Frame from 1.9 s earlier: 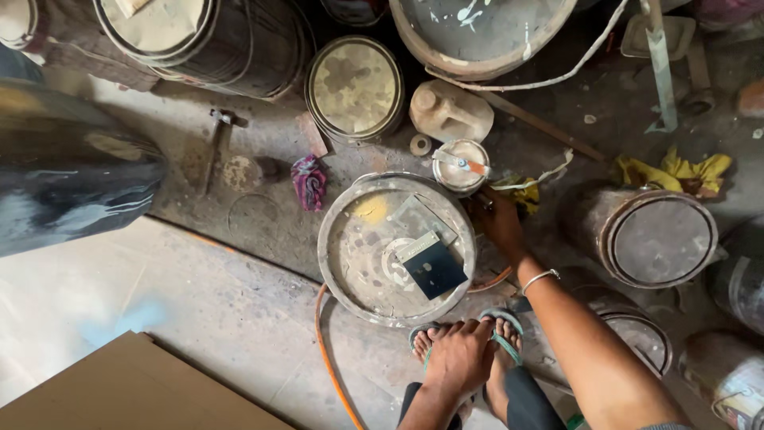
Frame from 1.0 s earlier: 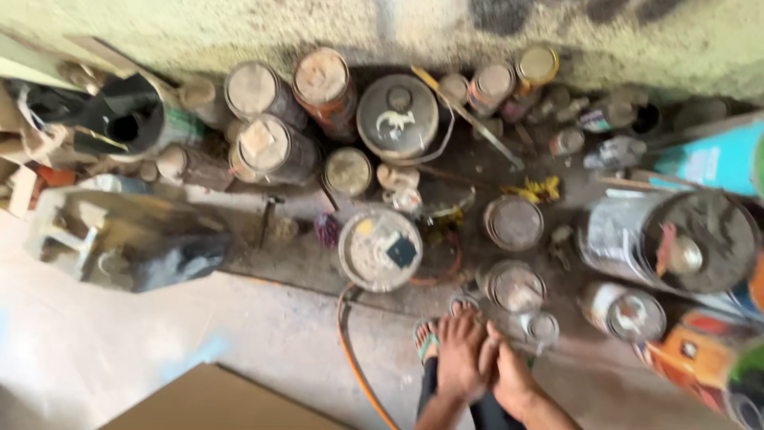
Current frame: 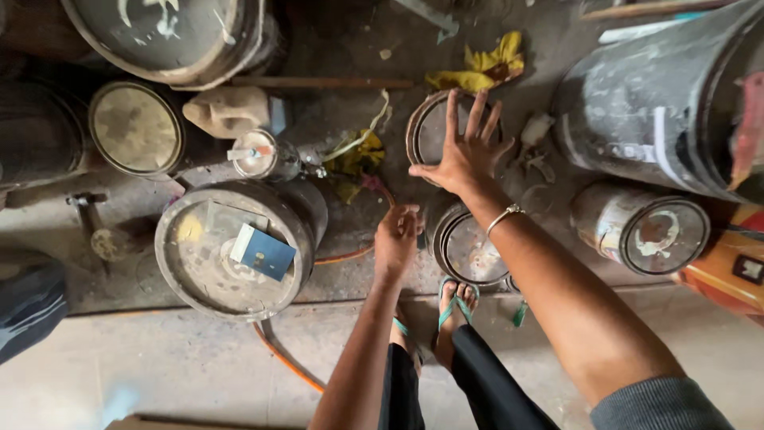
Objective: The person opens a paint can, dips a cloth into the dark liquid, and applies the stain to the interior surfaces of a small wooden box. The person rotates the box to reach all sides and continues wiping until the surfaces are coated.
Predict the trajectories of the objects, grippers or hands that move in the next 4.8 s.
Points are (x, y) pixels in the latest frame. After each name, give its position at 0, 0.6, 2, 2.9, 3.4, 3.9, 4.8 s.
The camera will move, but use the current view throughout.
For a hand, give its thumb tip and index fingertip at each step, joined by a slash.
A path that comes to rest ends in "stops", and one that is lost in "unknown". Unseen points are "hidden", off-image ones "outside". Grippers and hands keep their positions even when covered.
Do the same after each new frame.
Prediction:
rusty can of dark stain: (451, 134) (461, 141) (382, 238) (410, 307) (404, 287) (395, 270) (462, 233)
grey lid with yellow underside: (455, 128) (471, 129) (665, 150) (757, 132) stops
grey metal can of thinner: (470, 244) (470, 244) (470, 244) (470, 244) (470, 244) (476, 228) (580, 298)
paint-stained lid with a tab: (476, 248) (476, 248) (476, 248) (478, 244) (658, 234) stops
left hand: (411, 207)/(415, 202) (425, 207)/(417, 149) (357, 261)/(336, 254) (384, 321)/(365, 291) (377, 300)/(364, 287) (372, 290)/(357, 284) (436, 258)/(410, 238)
right hand: (409, 170)/(454, 82) (438, 179)/(454, 91) (728, 190)/(703, 155) (489, 237)/(515, 235) (652, 254)/(663, 254) (503, 266)/(499, 263) (519, 352)/(549, 332)

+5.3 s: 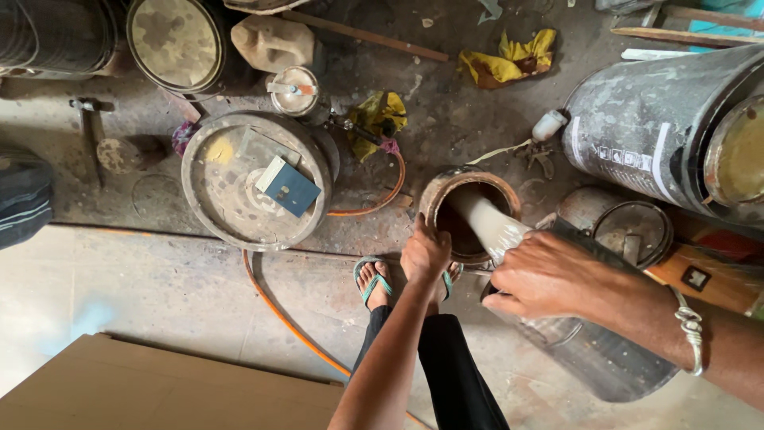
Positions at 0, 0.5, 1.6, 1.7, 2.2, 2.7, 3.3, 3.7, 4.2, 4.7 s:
rusty can of dark stain: (469, 214) (430, 205) (452, 232) (453, 233) (432, 246) (506, 362) outside outside outside outside
grey lid with yellow underside: (738, 153) (738, 153) (730, 160) (732, 166) (522, 156) (519, 143) (519, 143) (519, 143) hidden hidden
grey metal can of thinner: (581, 311) (529, 225) (512, 154) (512, 154) (512, 154) (512, 154) (512, 154) (512, 154) hidden hidden
purple staining cloth: hidden (432, 193) (442, 224) (441, 226) (422, 237) hidden hidden hidden hidden hidden
left hand: (441, 233)/(417, 212) (410, 221)/(391, 214) (425, 244)/(414, 236) (426, 244)/(414, 238) (408, 255)/(387, 243) (459, 371)/(443, 315) outside outside outside outside
right hand: (490, 303)/(526, 292) (530, 284)/(529, 264) (687, 193)/(659, 192) (684, 206)/(664, 204) (520, 199)/(515, 175) (479, 367)/(474, 326) outside outside outside outside

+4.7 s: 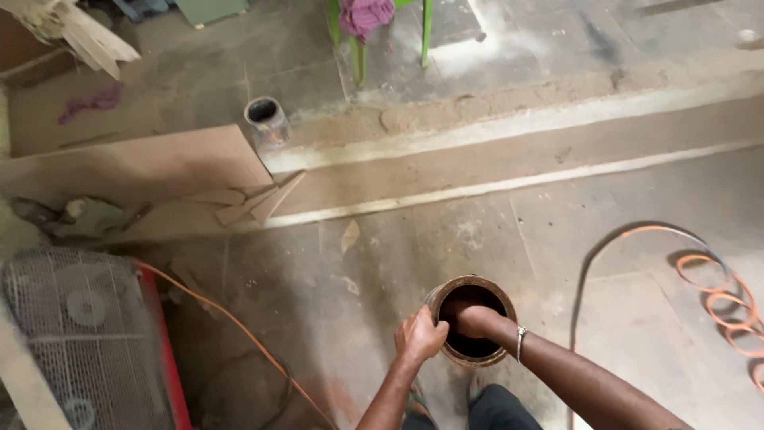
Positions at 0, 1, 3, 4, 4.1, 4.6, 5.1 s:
rusty can of dark stain: (472, 320) (403, 228) hidden (263, 207) (286, 194) (407, 148) (475, 79)
left hand: (442, 323)/(428, 316) (384, 243)/(374, 248) outside (252, 228)/(263, 233) (274, 208)/(289, 216) (386, 150)/(377, 137) (457, 70)/(450, 58)
right hand: (450, 322)/(448, 322) (396, 241)/(398, 239) outside (258, 222)/(257, 219) (280, 207)/(279, 203) (395, 156)/(396, 155) (469, 89)/(467, 91)

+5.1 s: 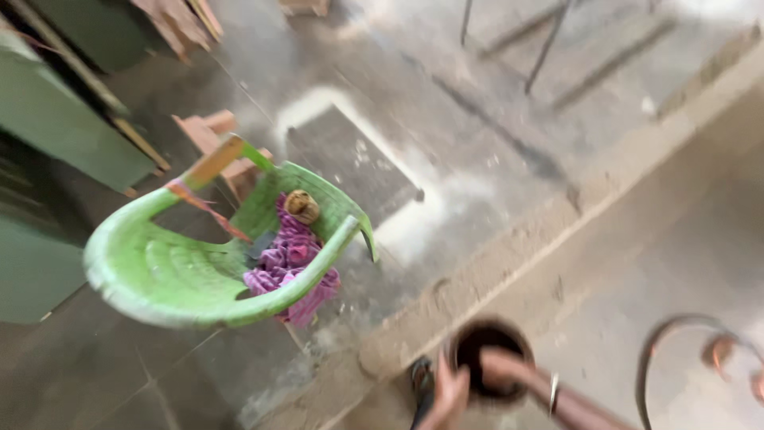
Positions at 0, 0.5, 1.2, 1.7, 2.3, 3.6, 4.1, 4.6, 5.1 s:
rusty can of dark stain: (489, 362) (489, 208) (459, 71) outside outside outside outside outside outside
purple staining cloth: hidden hidden hidden hidden hidden (349, 2) (356, 19) (358, 17) (357, 29)
left hand: (466, 365)/(441, 336) (467, 225)/(444, 210) (440, 98)/(421, 90) (374, 27)/(357, 28) outside (343, 18)/(339, 20) (346, 12)/(342, 15) (348, 3)/(347, 3) outside
right hand: (484, 371)/(481, 371) (481, 254)/(483, 256) (459, 125)/(461, 129) (378, 20)/(384, 26) outside outside/(346, 4) (355, 14)/(354, 20) (357, 8)/(356, 18) (355, 21)/(359, 27)

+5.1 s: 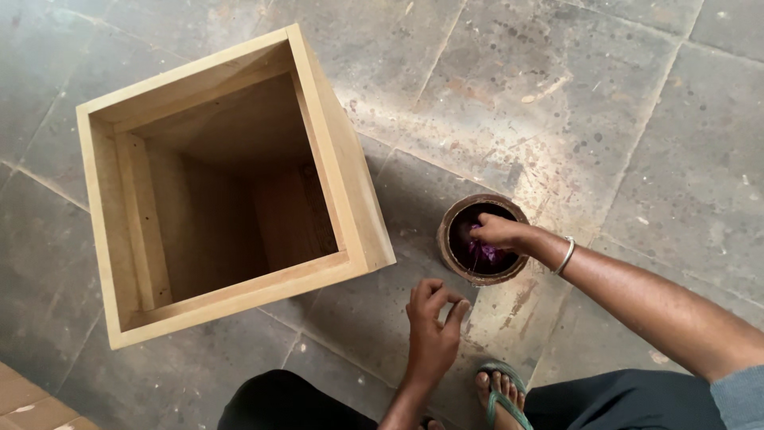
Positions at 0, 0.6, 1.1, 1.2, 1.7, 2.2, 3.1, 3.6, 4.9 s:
purple staining cloth: (482, 248) (481, 247) (482, 240) (485, 243) (473, 232) (472, 231) (503, 228) (492, 232) (499, 229)
left hand: (469, 303)/(460, 303) (475, 280)/(479, 289) (428, 357)/(408, 361) (426, 343)/(412, 337) (467, 282)/(459, 275) (464, 262)/(456, 256) (471, 244)/(461, 236) (469, 241)/(460, 236) (463, 238)/(458, 227)
right hand: (468, 231)/(473, 229) (469, 227)/(475, 232) (470, 225)/(466, 237) (469, 234)/(466, 238) (472, 244)/(467, 222) (465, 239)/(483, 229) (498, 217)/(477, 216) (488, 240)/(486, 224) (486, 236)/(474, 220)

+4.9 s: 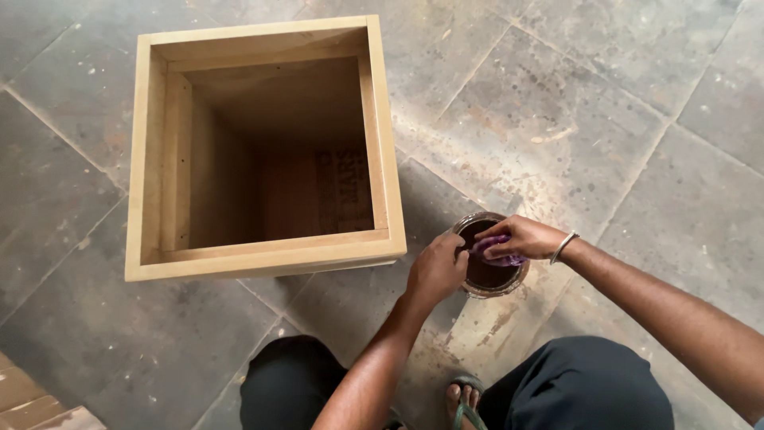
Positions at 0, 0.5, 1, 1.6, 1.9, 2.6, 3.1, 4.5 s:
purple staining cloth: (497, 251) (494, 246) (542, 254) (340, 185) (183, 221) (221, 231) (194, 171) (196, 76)
left hand: (464, 252)/(459, 241) (466, 242)/(460, 232) (514, 236)/(515, 226) (213, 129)/(242, 131) (78, 147)/(165, 141) (11, 194)/(132, 145) (8, 193)/(120, 135) (65, 141)/(142, 105)
right hand: (484, 255)/(473, 239) (495, 251)/(496, 242) (538, 236)/(525, 235) (346, 188)/(323, 171) (167, 248)/(163, 233) (201, 261)/(216, 234) (184, 192)/(193, 164) (222, 95)/(196, 87)

